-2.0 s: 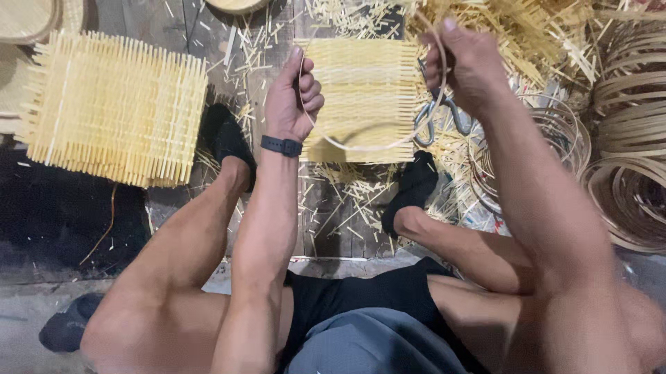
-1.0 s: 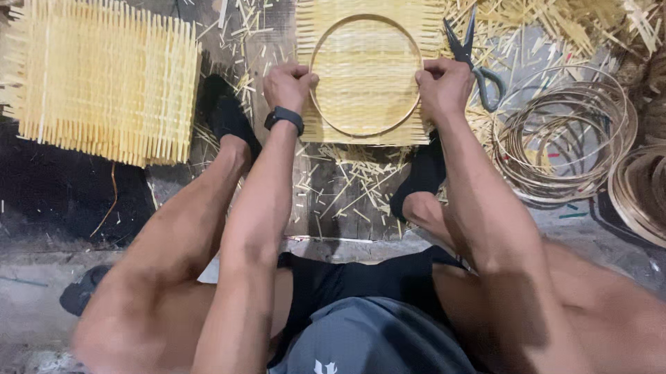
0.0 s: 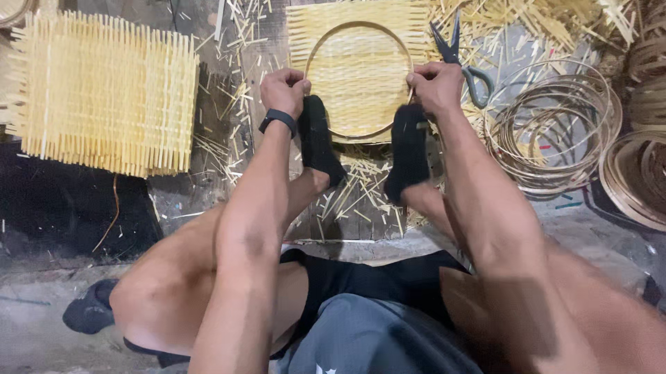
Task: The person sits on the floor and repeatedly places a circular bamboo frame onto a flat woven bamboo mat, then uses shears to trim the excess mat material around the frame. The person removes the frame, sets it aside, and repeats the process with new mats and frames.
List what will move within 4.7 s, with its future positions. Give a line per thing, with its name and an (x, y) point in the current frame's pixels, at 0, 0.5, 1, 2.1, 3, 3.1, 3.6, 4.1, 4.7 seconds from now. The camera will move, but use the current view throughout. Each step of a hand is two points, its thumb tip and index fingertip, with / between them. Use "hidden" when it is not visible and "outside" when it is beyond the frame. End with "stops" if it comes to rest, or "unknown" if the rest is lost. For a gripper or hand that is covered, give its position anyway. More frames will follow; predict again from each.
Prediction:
circular bamboo hoop: (359, 81) (366, 81) (366, 77) (353, 92) (372, 95) (372, 88) (363, 95) (370, 78) (371, 92)
woven bamboo mat: (359, 73) (363, 69) (366, 72) (353, 93) (372, 95) (372, 88) (363, 91) (370, 77) (371, 93)
round wooden mold with handle: hidden hidden hidden hidden hidden hidden (360, 90) (368, 75) (372, 91)
left hand: (304, 83)/(302, 79) (352, 28)/(346, 17) (354, 21)/(352, 21) (347, 33)/(332, 36) (366, 54)/(349, 36) (378, 52)/(363, 31) (346, 151)/(355, 129) (289, 93)/(284, 77) (390, 108)/(360, 67)
right hand: (411, 78)/(416, 74) (333, 136)/(341, 85) (364, 78)/(369, 51) outside/(363, 18) (443, 29)/(448, 30) (510, 60)/(520, 52) (398, 122)/(414, 71) (346, 100)/(376, 40) (437, 109)/(472, 86)

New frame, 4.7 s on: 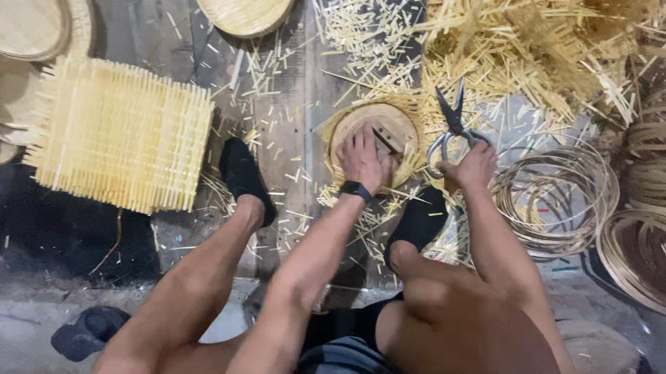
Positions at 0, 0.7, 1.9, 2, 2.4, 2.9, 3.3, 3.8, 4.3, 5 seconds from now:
circular bamboo hoop: (375, 143) (374, 148) (375, 157) (373, 155) (372, 153) (368, 149) (370, 151) (372, 155) (371, 157) (371, 162)
woven bamboo mat: (375, 143) (375, 146) (373, 153) (371, 151) (372, 150) (368, 146) (370, 149) (372, 153) (371, 154) (371, 162)
large metal shears: (457, 130) (429, 144) (423, 128) (425, 128) (426, 127) (426, 128) (431, 130) (422, 130) (418, 124) (416, 129)
round wooden mold with handle: (376, 142) (377, 148) (380, 156) (378, 154) (377, 153) (373, 149) (374, 150) (375, 156) (375, 155) (374, 162)
left hand: (393, 160)/(366, 119) (386, 169)/(364, 116) (389, 176)/(367, 125) (383, 179)/(369, 124) (367, 175)/(385, 130) (387, 174)/(354, 123) (379, 180)/(363, 121) (365, 192)/(386, 133) (384, 183)/(376, 129) (365, 190)/(395, 152)
right hand: (443, 158)/(478, 140) (430, 160)/(455, 145) (430, 143)/(452, 129) (436, 143)/(454, 133) (443, 142)/(456, 130) (436, 143)/(456, 131) (446, 136)/(458, 130) (434, 147)/(448, 131) (437, 135)/(445, 123) (439, 134)/(450, 127)

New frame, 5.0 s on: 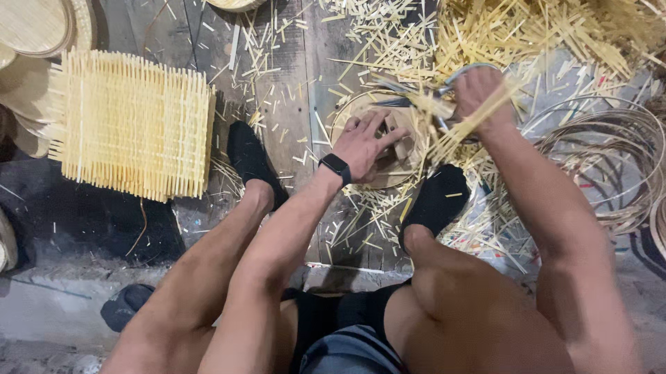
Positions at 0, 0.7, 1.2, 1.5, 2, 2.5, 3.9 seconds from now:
circular bamboo hoop: (379, 139) (374, 138) (373, 124) (367, 126) (380, 129) (388, 139) (391, 124)
woven bamboo mat: (379, 139) (374, 138) (373, 124) (367, 126) (380, 129) (388, 139) (391, 124)
large metal shears: (429, 98) (478, 72) (518, 155) (560, 48) (505, 69) stops
round wooden mold with handle: (379, 140) (374, 138) (373, 126) (366, 128) (386, 135) (386, 135) (386, 126)
left hand: (374, 169)/(404, 127) (371, 162)/(398, 128) (364, 137)/(349, 112) (357, 139)/(342, 114) (366, 91)/(360, 87) (381, 97)/(375, 89) (376, 166)/(376, 160)
right hand: (460, 100)/(473, 91) (481, 77)/(486, 85) (524, 166)/(531, 164) (542, 60)/(560, 65) (456, 112)/(474, 103) (428, 118)/(434, 121) (425, 150)/(424, 153)

